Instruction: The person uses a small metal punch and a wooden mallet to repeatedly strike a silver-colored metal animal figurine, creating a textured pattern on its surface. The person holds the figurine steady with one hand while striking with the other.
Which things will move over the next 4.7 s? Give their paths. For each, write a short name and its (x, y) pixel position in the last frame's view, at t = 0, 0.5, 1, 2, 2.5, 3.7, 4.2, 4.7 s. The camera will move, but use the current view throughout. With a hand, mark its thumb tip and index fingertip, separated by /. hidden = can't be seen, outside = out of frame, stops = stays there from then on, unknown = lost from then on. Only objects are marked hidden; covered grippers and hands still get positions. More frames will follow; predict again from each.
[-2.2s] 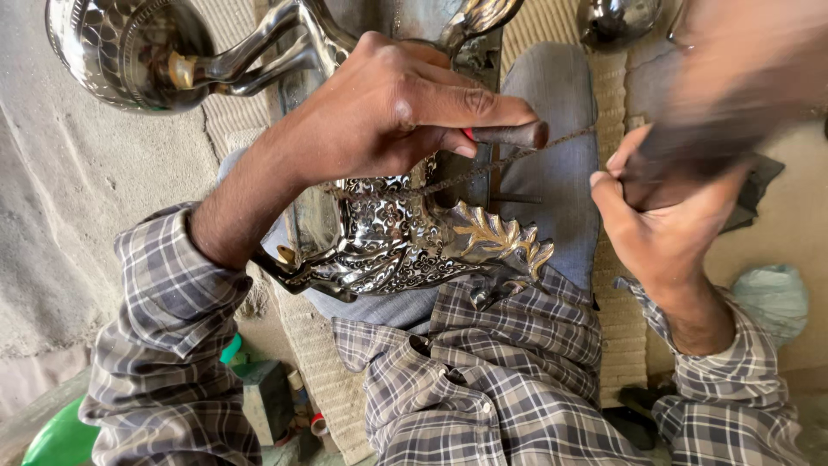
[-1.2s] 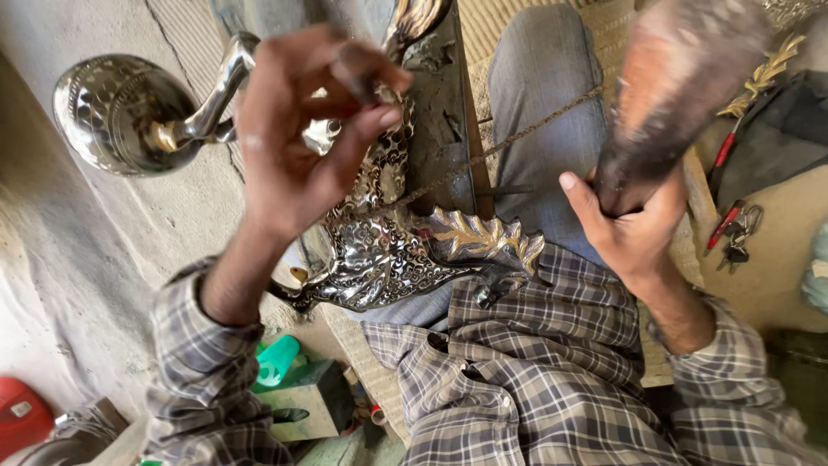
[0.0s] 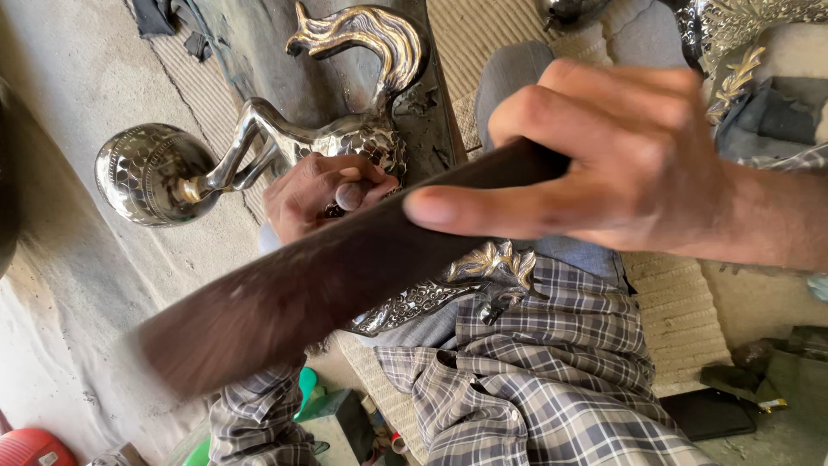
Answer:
small metal punch with red band: (351, 195) hidden hidden hidden (315, 131) (445, 147) stops
dark wooden mallet stick: (343, 269) (378, 200) (406, 181) (364, 179) (463, 140) (549, 139) (589, 124) (574, 124)
left hand: (381, 196)/(365, 181) (372, 205)/(364, 177) (375, 208)/(373, 170) (370, 191)/(303, 165) (355, 159)/(325, 125) (422, 170)/(439, 137) (418, 172)/(441, 129) (422, 175)/(444, 139)
right hand: (475, 169)/(409, 211) (519, 134)/(449, 149) (534, 115)/(456, 125) (547, 113)/(484, 101) (532, 132)/(527, 71) (564, 166)/(625, 110) (577, 164)/(622, 89) (574, 168)/(620, 98)

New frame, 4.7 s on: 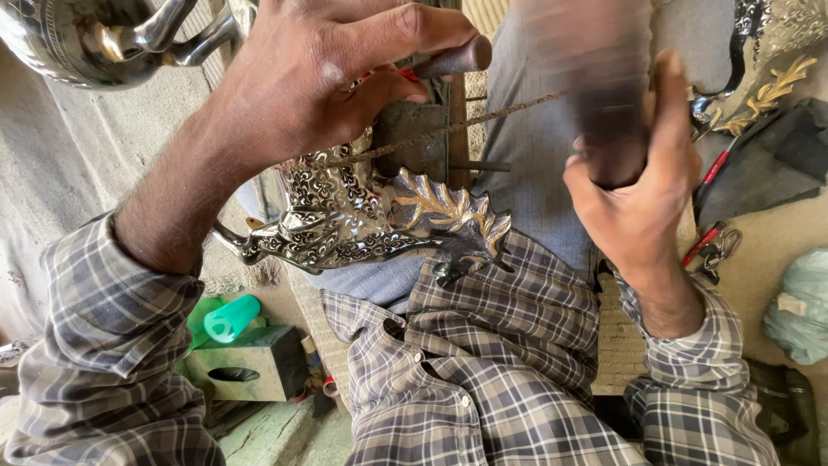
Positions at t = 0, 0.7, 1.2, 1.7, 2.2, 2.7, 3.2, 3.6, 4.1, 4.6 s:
small metal punch with red band: (446, 62) (443, 64) (448, 41) (453, 46) (454, 53) (458, 60) (459, 60) (456, 59) (456, 12) (461, 30)
dark wooden mallet stick: (598, 78) (549, 70) (571, 60) (652, 63) (674, 53) (590, 52) (598, 50) (554, 55) (596, 31) (749, 36)
left hand: (405, 93)/(439, 44) (417, 88)/(442, 40) (415, 61)/(439, 12) (418, 78)/(459, 16) (428, 84)/(469, 22) (410, 76)/(472, 25) (424, 80)/(476, 27) (431, 86)/(479, 27) (433, 64)/outside (430, 64)/outside
right hand: (581, 136)/(663, 49) (577, 107)/(676, 8) (566, 110)/outside (542, 120)/(699, 10) (557, 111)/outside (573, 114)/(678, 1) (579, 123)/(674, 2) (584, 115)/(667, 9) (587, 97)/outside (600, 88)/outside

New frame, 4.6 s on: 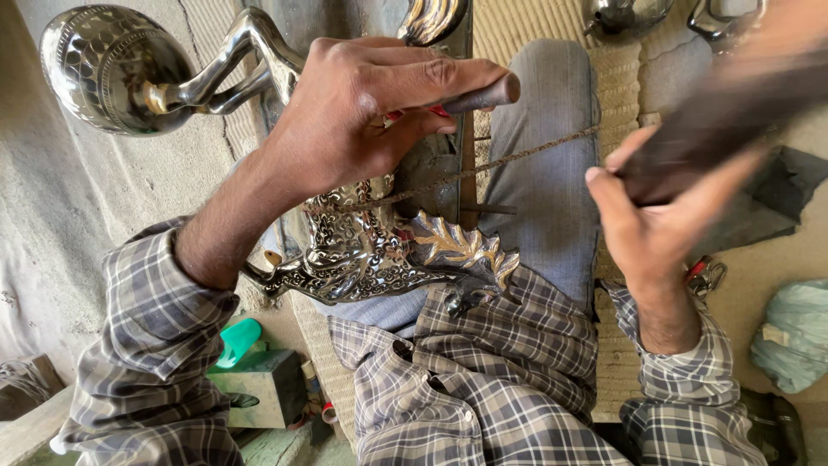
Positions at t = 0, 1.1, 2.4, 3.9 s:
small metal punch with red band: (476, 97) (229, 161) (388, 166) (410, 168)
dark wooden mallet stick: (724, 116) (589, 197) outside (750, 330)
engraved silver horse figurine on ball base: (349, 197) (355, 176) (371, 199) (371, 199)
left hand: (446, 122)/(482, 71) (248, 181)/(242, 142) (372, 175)/(400, 143) (388, 186)/(423, 147)
right hand: (597, 145)/(772, 79) (528, 267)/(549, 233) (703, 289)/outside (690, 231)/(810, 237)

